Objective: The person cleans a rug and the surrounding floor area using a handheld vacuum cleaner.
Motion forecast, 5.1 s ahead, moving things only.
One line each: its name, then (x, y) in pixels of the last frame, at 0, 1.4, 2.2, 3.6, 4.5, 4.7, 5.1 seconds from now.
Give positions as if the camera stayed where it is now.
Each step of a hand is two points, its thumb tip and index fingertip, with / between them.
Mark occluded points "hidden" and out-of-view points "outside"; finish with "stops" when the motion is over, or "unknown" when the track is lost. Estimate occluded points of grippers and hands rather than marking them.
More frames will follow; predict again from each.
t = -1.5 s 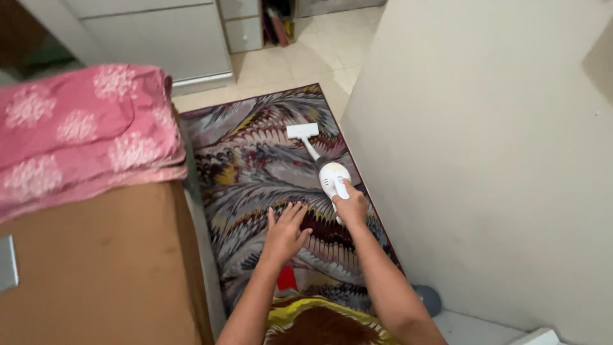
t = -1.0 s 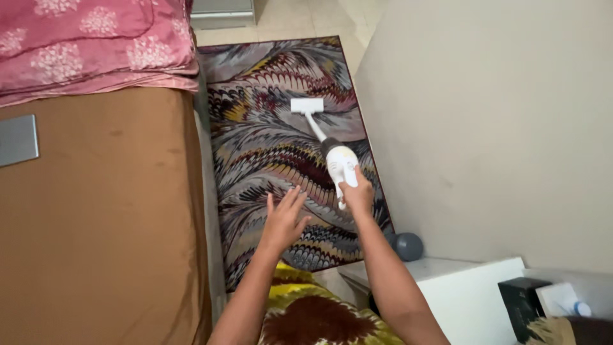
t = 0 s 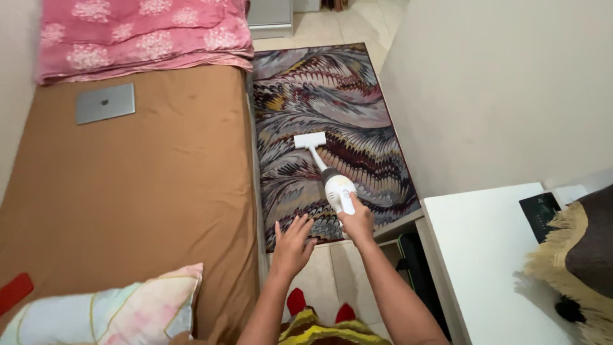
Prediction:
white handheld vacuum cleaner: (332, 179) (330, 271) (312, 192) (274, 43) (278, 1) outside (276, 16)
left hand: (315, 242)/(310, 220) outside/(311, 325) (303, 256)/(296, 234) (257, 86)/(253, 68) (268, 29)/(264, 15) (265, 30)/(261, 15) (261, 44)/(259, 28)
right hand: (342, 213)/(351, 192) (347, 318)/(353, 285) (320, 225)/(330, 203) (278, 66)/(289, 53) (285, 20)/(294, 10) (282, 20)/(291, 10) (283, 36)/(292, 26)

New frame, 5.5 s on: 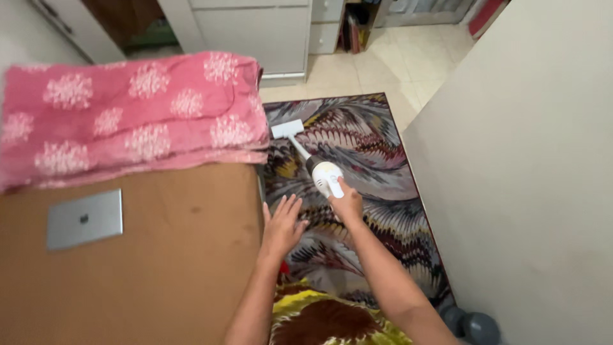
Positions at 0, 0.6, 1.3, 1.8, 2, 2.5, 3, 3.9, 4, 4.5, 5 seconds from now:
white handheld vacuum cleaner: (318, 168) (361, 234) outside outside outside outside outside (395, 245) (392, 231) (378, 166) (366, 112)
left hand: (305, 223)/(298, 199) (345, 312)/(336, 286) outside outside outside outside outside (382, 323)/(376, 294) (381, 309)/(376, 281) (362, 224)/(358, 199) (356, 159)/(353, 139)
right hand: (330, 195)/(340, 177) (375, 265)/(385, 242) outside outside outside outside outside (405, 276)/(418, 255) (404, 263)/(415, 242) (387, 192)/(399, 175) (375, 138)/(385, 123)

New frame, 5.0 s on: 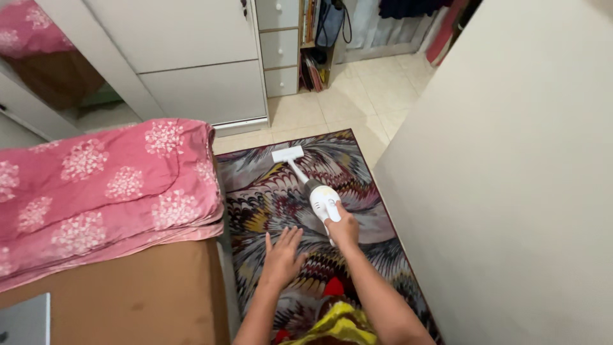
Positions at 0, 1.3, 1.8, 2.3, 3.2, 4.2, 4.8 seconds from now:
white handheld vacuum cleaner: (315, 191) (347, 218) (340, 180) (358, 205) (375, 195) (368, 200) (360, 250)
left hand: (304, 254)/(300, 229) (328, 276)/(326, 249) (319, 239)/(315, 213) (331, 261)/(330, 235) (337, 251)/(337, 225) (332, 261)/(332, 235) (320, 331)/(315, 297)
right hand: (327, 220)/(338, 201) (362, 251)/(375, 234) (353, 204)/(365, 189) (372, 236)/(384, 222) (382, 225)/(399, 214) (373, 232)/(389, 219) (363, 283)/(381, 263)

